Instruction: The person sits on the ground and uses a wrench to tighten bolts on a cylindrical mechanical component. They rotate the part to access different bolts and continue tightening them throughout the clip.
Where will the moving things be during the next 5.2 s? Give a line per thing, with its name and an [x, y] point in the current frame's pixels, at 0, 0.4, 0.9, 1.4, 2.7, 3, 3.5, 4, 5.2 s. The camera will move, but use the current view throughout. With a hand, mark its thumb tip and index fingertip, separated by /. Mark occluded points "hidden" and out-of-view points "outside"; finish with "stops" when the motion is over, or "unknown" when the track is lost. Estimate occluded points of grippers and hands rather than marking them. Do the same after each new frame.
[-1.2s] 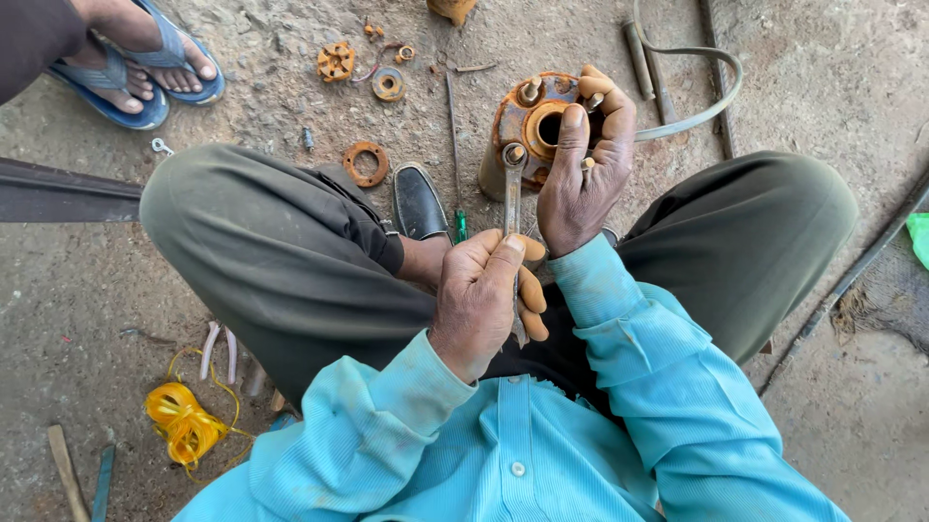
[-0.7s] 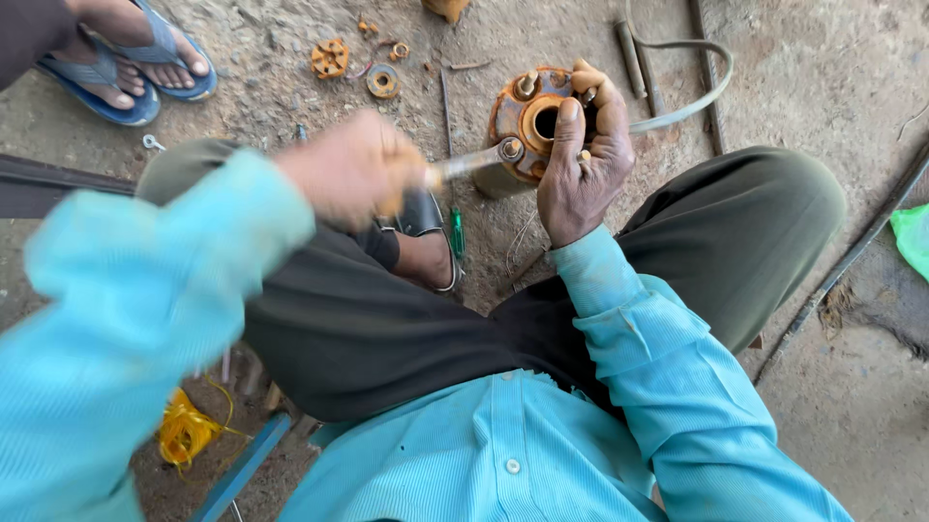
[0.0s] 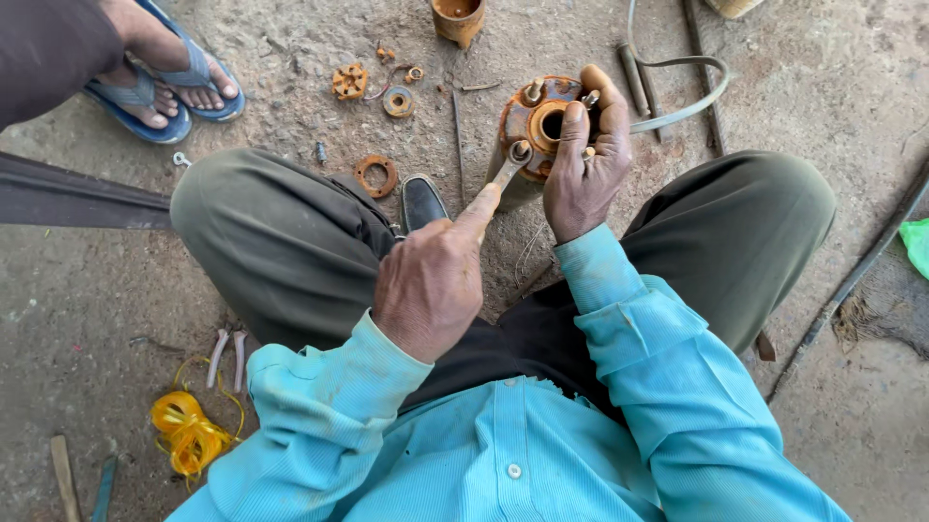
metal ring wrench: [480, 207] [482, 208] [483, 205] [427, 156] [537, 31] [533, 26] [532, 22] [539, 49] [514, 78]
rusty cylindrical pump motor: [543, 135] [538, 137] [539, 138] [529, 138] [533, 136] [537, 125] [524, 131] [528, 132] [521, 139]
left hand: [475, 236]/[490, 183] [475, 247]/[487, 185] [475, 252]/[488, 182] [415, 170]/[420, 128] [564, 34]/[568, 38] [561, 26]/[566, 16] [564, 25]/[568, 11] [539, 77]/[550, 69] [512, 104]/[519, 95]
right hand: [578, 104]/[590, 71] [567, 107]/[573, 82] [557, 112]/[583, 78] [541, 122]/[576, 88] [610, 107]/[628, 77] [601, 79]/[611, 63] [578, 80]/[599, 66] [571, 108]/[578, 80] [555, 131]/[554, 104]

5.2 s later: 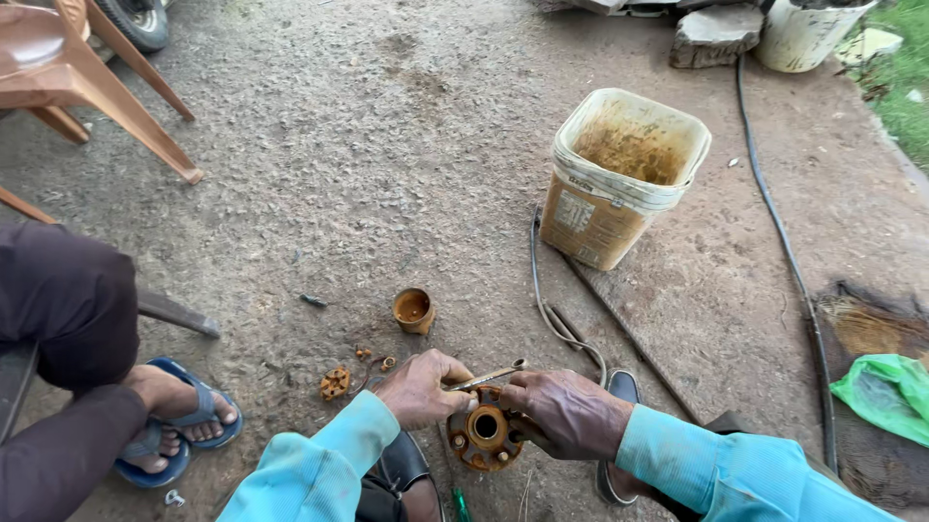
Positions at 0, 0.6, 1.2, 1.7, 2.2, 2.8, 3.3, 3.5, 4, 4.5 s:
metal ring wrench: [469, 383] [466, 390] [474, 380] [477, 359] stops
left hand: [472, 404]/[476, 391] [472, 411]/[475, 397] [481, 399]/[485, 385] [486, 384]/[481, 363] stops
right hand: [510, 423]/[503, 399] [510, 419]/[519, 404] [515, 412]/[523, 402] [522, 403]/[541, 396] [518, 406]/[534, 401] [515, 411]/[541, 413] [520, 404]/[532, 403] [521, 402]/[534, 397] [516, 406]/[534, 402] [524, 410]/[537, 400]

